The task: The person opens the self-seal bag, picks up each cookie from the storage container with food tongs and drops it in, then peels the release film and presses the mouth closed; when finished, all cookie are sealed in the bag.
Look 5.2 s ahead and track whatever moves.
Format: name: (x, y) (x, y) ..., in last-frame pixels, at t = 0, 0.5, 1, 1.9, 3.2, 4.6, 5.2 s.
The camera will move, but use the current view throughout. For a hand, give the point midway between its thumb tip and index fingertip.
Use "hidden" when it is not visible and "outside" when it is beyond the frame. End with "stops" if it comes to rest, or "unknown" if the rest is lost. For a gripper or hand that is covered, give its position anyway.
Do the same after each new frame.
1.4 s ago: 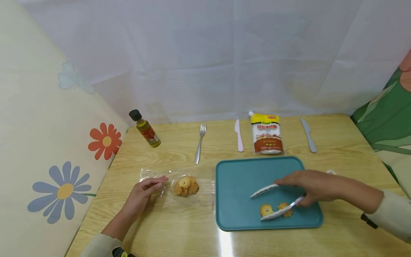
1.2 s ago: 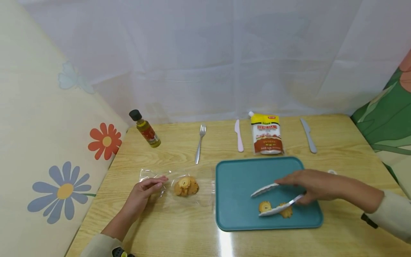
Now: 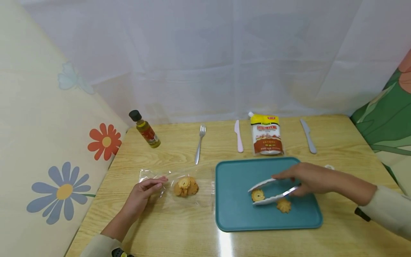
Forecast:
white and steel food tongs: (288, 186) (273, 180) (252, 174) (225, 175) (259, 178) (307, 202) (312, 207)
pale flower-shaped cookie: (258, 196) (244, 191) (224, 184) (200, 185) stops
right hand: (265, 185) (251, 180) (231, 174) (206, 175) (236, 177) (284, 198) (289, 204)

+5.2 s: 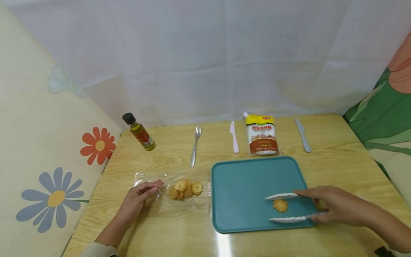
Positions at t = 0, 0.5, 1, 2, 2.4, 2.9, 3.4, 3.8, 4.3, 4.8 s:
white and steel food tongs: (308, 206) (309, 202) (305, 199) (264, 180) (243, 175) (223, 172) (213, 172) (214, 172) (228, 172) (253, 172)
golden flower-shaped cookie: (280, 206) (282, 206) (278, 202) (242, 188) (221, 182) (201, 179) (193, 178) stops
right hand: (285, 203) (286, 203) (280, 197) (243, 180) (223, 175) (202, 172) (196, 170) (197, 171) (211, 170) (235, 171)

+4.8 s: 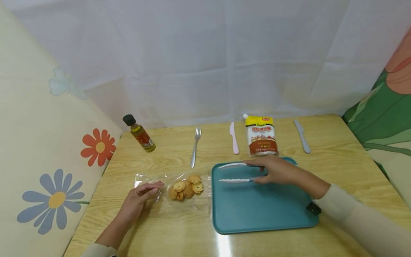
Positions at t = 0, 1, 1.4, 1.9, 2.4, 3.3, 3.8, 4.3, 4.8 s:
white and steel food tongs: (253, 172) (314, 175) (332, 180) (328, 187) stops
left hand: (149, 186) (148, 186) (148, 186) (148, 186) (148, 186) (141, 181) (135, 176) (183, 165) (193, 167)
right hand: (235, 172) (292, 165) (309, 168) (327, 172) (328, 174) (290, 160) (241, 159) (200, 163) (195, 167)

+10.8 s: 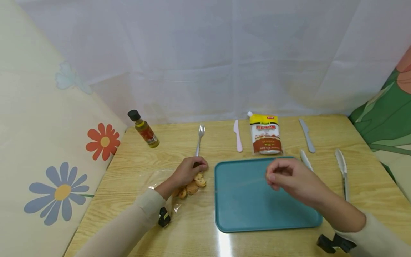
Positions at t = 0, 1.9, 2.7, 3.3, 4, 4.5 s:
thin clear release film strip: (265, 189) (363, 175) (357, 179) (357, 193) stops
right hand: (253, 175) (345, 157) (343, 151) (331, 151) (246, 181) (198, 203)

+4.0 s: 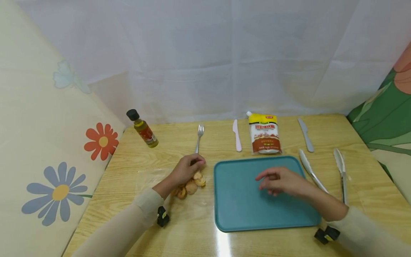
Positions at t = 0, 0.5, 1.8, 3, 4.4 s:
clear self-seal bag with cookies: (177, 193) (177, 194) (178, 193) (182, 191) (184, 163)
left hand: (192, 162) (190, 160) (189, 158) (185, 154) (128, 141)
right hand: (245, 181) (197, 203) (189, 208) (191, 200) (194, 135)

